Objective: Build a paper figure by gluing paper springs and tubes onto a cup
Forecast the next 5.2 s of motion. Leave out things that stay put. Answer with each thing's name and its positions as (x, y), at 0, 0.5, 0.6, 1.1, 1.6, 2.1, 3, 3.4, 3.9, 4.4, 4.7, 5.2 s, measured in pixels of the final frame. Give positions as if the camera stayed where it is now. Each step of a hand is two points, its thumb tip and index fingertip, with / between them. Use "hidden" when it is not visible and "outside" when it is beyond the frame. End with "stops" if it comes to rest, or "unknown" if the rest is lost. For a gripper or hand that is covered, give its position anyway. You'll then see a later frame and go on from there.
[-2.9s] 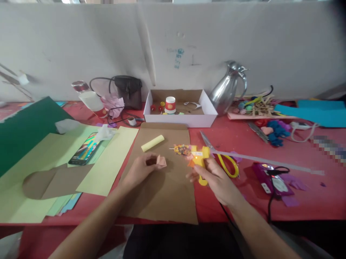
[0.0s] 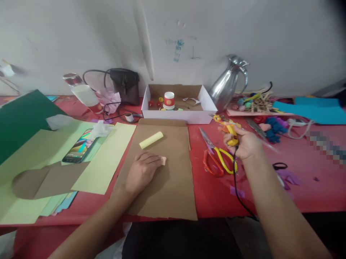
yellow hot glue gun: (228, 127) (222, 129) (225, 127) (221, 132) (220, 136) (220, 136) (220, 136) (220, 136) (220, 136) (220, 136) (220, 136) (221, 132)
peach folded paper spring: (163, 160) (163, 160) (163, 160) (163, 160) (162, 161) (159, 162) (156, 163) (159, 165) (166, 160) stops
small red and white paper cup: (169, 101) (169, 101) (169, 101) (169, 101) (169, 101) (169, 101) (168, 97) (175, 130) (170, 137) stops
left hand: (159, 163)/(166, 162) (158, 164)/(167, 162) (157, 164)/(167, 163) (159, 166)/(168, 162) (159, 165)/(165, 165) (157, 165)/(161, 167) (173, 95)/(167, 83) (177, 128)/(177, 114) (160, 166)/(169, 162) (159, 170)/(170, 164) (162, 169)/(170, 164) (163, 165)/(169, 165)
right hand: (231, 127)/(229, 126) (224, 131)/(222, 131) (227, 129)/(223, 130) (222, 132)/(221, 133) (167, 167)/(159, 164) (162, 165)/(160, 167) (159, 166)/(156, 165) (163, 171)/(159, 168) (167, 165)/(165, 166) (170, 166)/(166, 165) (176, 161)/(172, 160) (220, 138)/(221, 138)

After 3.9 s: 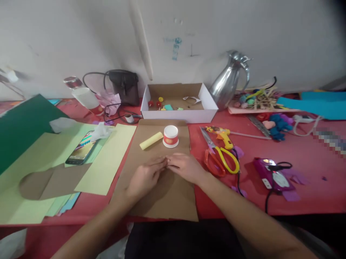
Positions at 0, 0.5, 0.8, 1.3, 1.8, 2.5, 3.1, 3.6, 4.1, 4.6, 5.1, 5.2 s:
yellow hot glue gun: (223, 135) (223, 135) (223, 135) (222, 132) (233, 124) (197, 145) (188, 122) (185, 150) (178, 151) stops
left hand: (160, 167)/(169, 163) (160, 172)/(170, 165) (162, 170)/(170, 165) (163, 166)/(169, 167) (164, 166)/(169, 166) (164, 166)/(167, 165) (163, 166)/(166, 166) (163, 166)/(161, 159) stops
right hand: (168, 167)/(166, 167) (170, 167)/(166, 166) (176, 162)/(172, 162) (222, 138)/(222, 137) (237, 125)/(227, 131) (195, 152)/(196, 154) (184, 126)/(190, 134) (183, 156)/(193, 164) (175, 158)/(181, 160) (176, 159)/(183, 162) stops

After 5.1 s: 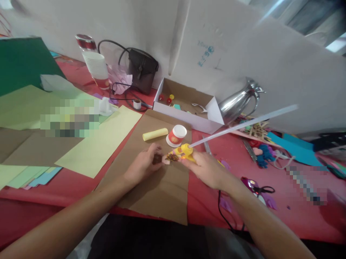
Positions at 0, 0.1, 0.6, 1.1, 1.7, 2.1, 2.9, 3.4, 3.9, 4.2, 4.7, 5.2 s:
yellow hot glue gun: (182, 152) (184, 153) (187, 151) (228, 140) (295, 134) (256, 135) (239, 134) (245, 136) (250, 138) (243, 140) (239, 137) (208, 127)
yellow paper tube: (155, 135) (155, 135) (155, 135) (155, 135) (155, 135) (155, 135) (155, 135) (155, 135) (155, 135) (158, 133) (147, 134) (147, 134)
left hand: (163, 162)/(163, 152) (163, 162)/(163, 152) (163, 162)/(162, 151) (164, 161)/(162, 154) (162, 162)/(162, 155) (162, 162)/(161, 155) (163, 163)/(164, 151) (155, 159)/(157, 143) (142, 136)/(145, 129) (151, 133)/(151, 136) (168, 136)/(166, 117) (178, 140)/(178, 125)
right hand: (184, 158)/(186, 163) (184, 159)/(187, 164) (188, 155)/(187, 159) (229, 139)/(224, 141) (305, 131)/(290, 129) (260, 132)/(245, 135) (245, 135)/(229, 139) (252, 136)/(236, 144) (255, 137)/(243, 140) (249, 139)/(235, 143) (245, 135)/(230, 142) (211, 127)/(203, 136)

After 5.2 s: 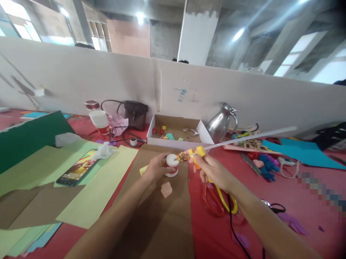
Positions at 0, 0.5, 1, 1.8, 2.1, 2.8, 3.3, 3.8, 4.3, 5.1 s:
yellow hot glue gun: (194, 155) (189, 152) (190, 151) (188, 152) (186, 151) (186, 150) (185, 150) (186, 149) (216, 153) (221, 172)
left hand: (174, 170)/(172, 155) (173, 169)/(173, 156) (174, 169)/(173, 156) (174, 170)/(173, 156) (174, 169)/(173, 156) (173, 169)/(173, 156) (173, 169)/(174, 156) (173, 169)/(173, 157) (173, 170)/(173, 157) (156, 196)/(147, 175)
right hand: (195, 155)/(193, 164) (190, 153)/(189, 162) (191, 153)/(192, 164) (188, 152)/(189, 162) (187, 152)/(188, 161) (187, 151)/(189, 162) (186, 151)/(187, 159) (186, 151)/(186, 158) (217, 150)/(213, 155) (226, 168)/(225, 169)

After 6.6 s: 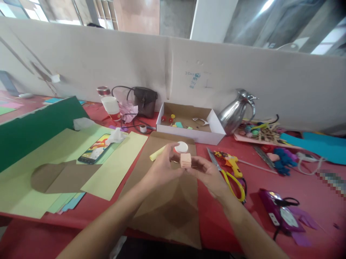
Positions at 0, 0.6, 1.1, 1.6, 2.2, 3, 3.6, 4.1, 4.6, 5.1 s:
peach folded paper spring: (186, 160) (194, 146) (196, 145) (195, 143) (202, 141) (184, 141) (183, 143) stops
left hand: (184, 169)/(181, 146) (193, 155)/(185, 138) (193, 150)/(185, 138) (193, 149)/(183, 138) (172, 145)/(168, 134) (181, 156)/(176, 141) (182, 155)/(175, 142) (180, 154)/(178, 144) stops
right hand: (187, 169)/(185, 160) (194, 154)/(195, 146) (195, 154)/(198, 146) (194, 152)/(196, 143) (204, 144)/(204, 139) (185, 143)/(184, 135) (182, 145)/(178, 139) (181, 146)/(178, 141) (180, 148)/(178, 142) (182, 147)/(181, 147)

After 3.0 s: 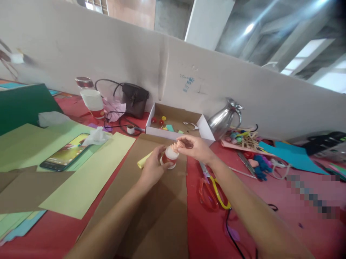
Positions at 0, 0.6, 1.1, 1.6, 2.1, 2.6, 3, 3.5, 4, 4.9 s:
yellow paper tube: (144, 161) (144, 161) (144, 161) (144, 161) (144, 161) (144, 161) (144, 161) (144, 161) (152, 156) (152, 150)
left hand: (172, 163)/(168, 147) (173, 162)/(166, 147) (171, 161)/(170, 150) (171, 161)/(170, 150) (170, 161)/(171, 150) (167, 162)/(173, 151) (172, 162)/(167, 145) (161, 152)/(159, 143) (149, 163)/(147, 153) (145, 160)/(145, 148)
right hand: (177, 150)/(176, 141) (173, 151)/(169, 144) (173, 152)/(170, 147) (172, 154)/(169, 148) (173, 153)/(173, 153) (176, 153)/(173, 156) (180, 160)/(180, 144) (181, 161)/(181, 151) (218, 172)/(222, 169) (222, 177)/(219, 169)

